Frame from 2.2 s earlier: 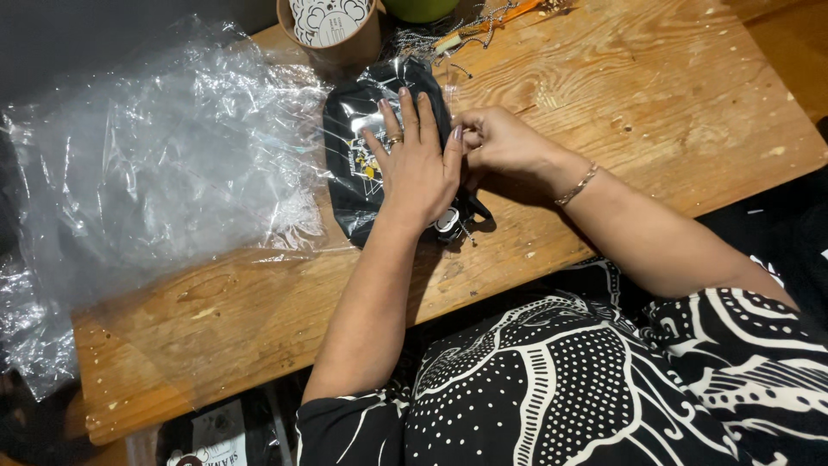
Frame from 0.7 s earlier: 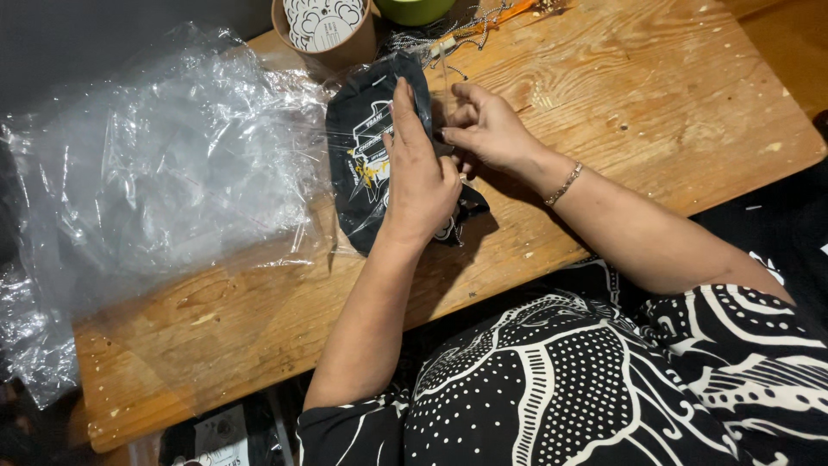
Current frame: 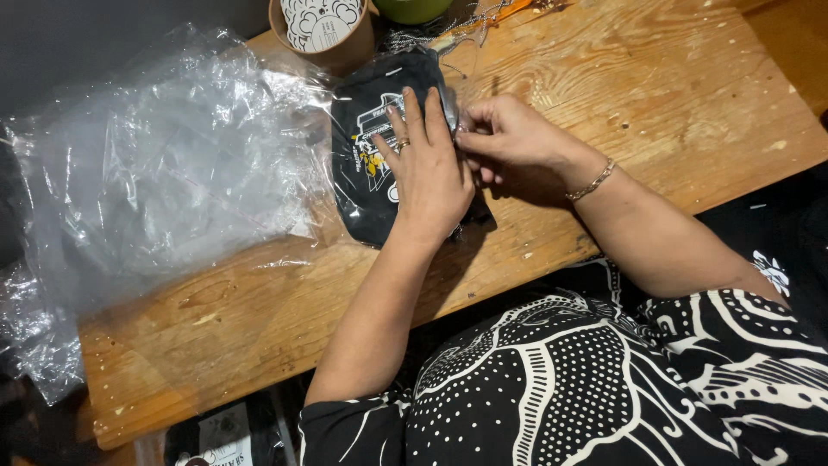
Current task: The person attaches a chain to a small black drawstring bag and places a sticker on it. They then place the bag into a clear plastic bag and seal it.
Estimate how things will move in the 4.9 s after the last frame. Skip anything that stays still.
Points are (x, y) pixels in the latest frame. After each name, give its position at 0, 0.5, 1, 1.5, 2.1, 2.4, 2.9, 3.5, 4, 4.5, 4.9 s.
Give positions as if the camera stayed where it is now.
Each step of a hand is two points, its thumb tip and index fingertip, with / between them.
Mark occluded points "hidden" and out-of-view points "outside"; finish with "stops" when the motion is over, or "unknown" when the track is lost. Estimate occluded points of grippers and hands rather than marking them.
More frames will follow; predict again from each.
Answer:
black printed pouch with skull tag: (392, 149) (385, 147) (385, 142) (380, 144) (390, 143) (393, 142) (393, 141) (400, 136) (399, 137) (442, 132) (445, 130)
clear plastic bag: (382, 150) (385, 148) (390, 144) (386, 147) (394, 144) (397, 143) (396, 142) (405, 139) (403, 139) (429, 137) (432, 135)
left hand: (465, 162)/(430, 95) (440, 153)/(426, 88) (426, 145)/(411, 87) (431, 144)/(421, 95) (499, 195)/(493, 129) (481, 195)/(465, 176) (486, 203)/(473, 128) (452, 132)/(413, 101) (462, 134)/(430, 105) (468, 132)/(443, 96) (467, 136)/(418, 106)
right hand: (453, 141)/(467, 147) (456, 171)/(473, 177) (469, 176)/(493, 184) (482, 193)/(497, 203) (497, 169)/(508, 190) (504, 164)/(504, 183) (496, 175)/(507, 186) (466, 148)/(473, 149) (463, 157)/(452, 157) (506, 110)/(516, 121) (491, 116)/(480, 92)

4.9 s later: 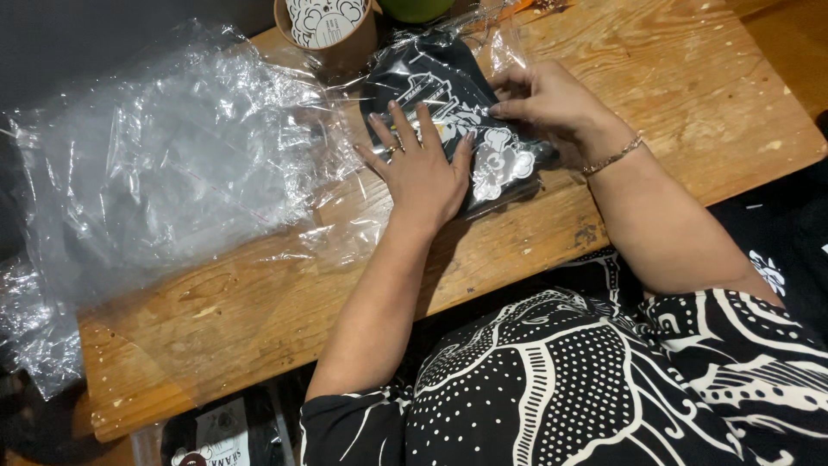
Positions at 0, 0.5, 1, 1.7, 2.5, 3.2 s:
black printed pouch with skull tag: (446, 127) (430, 132) (423, 133) (410, 139) stops
clear plastic bag: (433, 132) (427, 134) (423, 136) (418, 139) (413, 134) (416, 132)
left hand: (468, 133)/(420, 103) (476, 138)/(428, 103) (477, 141)/(429, 104) (499, 153)/(456, 107) (512, 174)/(477, 101) (523, 160)/(491, 106)
right hand: (492, 113)/(481, 90) (490, 118)/(474, 103) (495, 147)/(495, 149) (516, 166)/(507, 165) (504, 106)/(491, 97) (500, 93)/(519, 98)

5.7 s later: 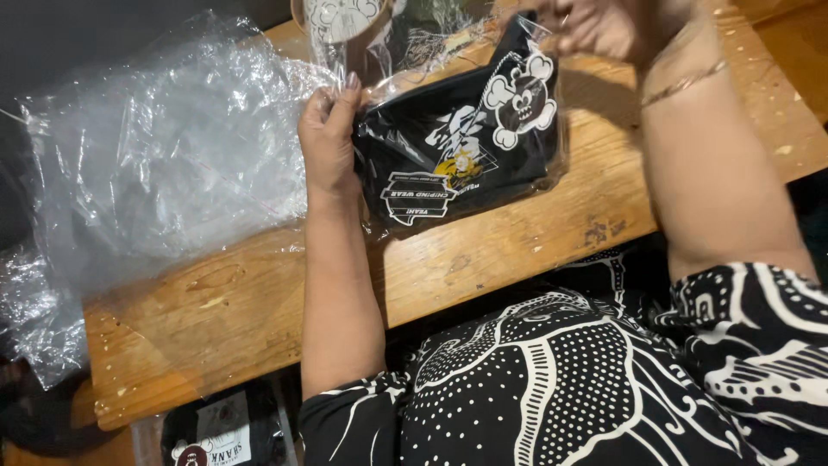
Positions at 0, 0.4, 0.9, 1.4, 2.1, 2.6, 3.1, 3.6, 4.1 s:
black printed pouch with skull tag: (455, 145) (455, 145) (464, 146) (466, 147) (464, 141) (467, 153) (463, 152) (450, 124) (495, 98)
clear plastic bag: (450, 116) (447, 114) (456, 116) (459, 120) (459, 114) (466, 126) (462, 134) (450, 119) (491, 96)
left hand: (356, 83)/(353, 88) (356, 93)/(350, 89) (343, 87)/(343, 92) (340, 83)/(345, 90) (350, 89)/(357, 108) (345, 90)/(350, 104) (336, 88)/(342, 98) (314, 98)/(319, 106) (313, 91)/(336, 102)
right hand: (555, 8)/outside (513, 21)/(506, 23) outside/(531, 10) outside/(541, 8) outside (622, 17)/(676, 25) (559, 49)/(547, 34) (555, 88)/(541, 67) (595, 48)/(569, 35)

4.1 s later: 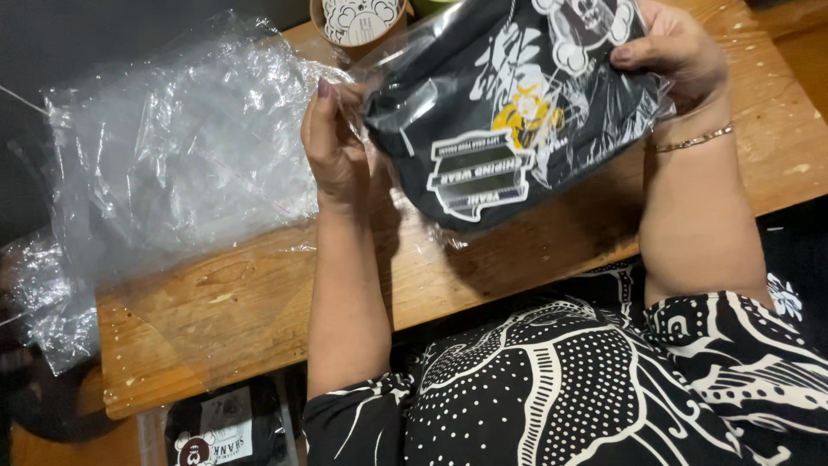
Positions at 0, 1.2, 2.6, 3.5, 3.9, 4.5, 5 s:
black printed pouch with skull tag: (511, 104) (472, 110) (476, 123) stops
clear plastic bag: (507, 101) (472, 110) (476, 121) stops
left hand: (331, 91)/(353, 102) (410, 128)/(351, 86) (406, 128)/(367, 118) (466, 113)/(455, 79) stops
right hand: (614, 57)/(588, 43) (547, 93)/(535, 82) (551, 64)/(583, 93) (467, 115)/(464, 68) (466, 117)/(464, 71) (486, 79)/(511, 29) (464, 108)/(467, 61)

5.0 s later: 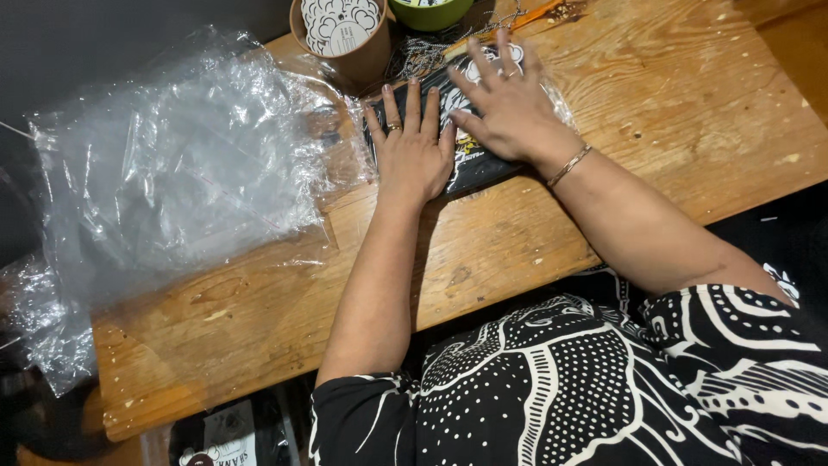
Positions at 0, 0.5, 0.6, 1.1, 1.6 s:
left hand: (452, 125)/(433, 89) (460, 124)/(410, 84) stops
right hand: (447, 116)/(448, 68) (464, 108)/(467, 52) (470, 99)/(475, 45) (436, 129)/(437, 83) (509, 62)/(545, 39)

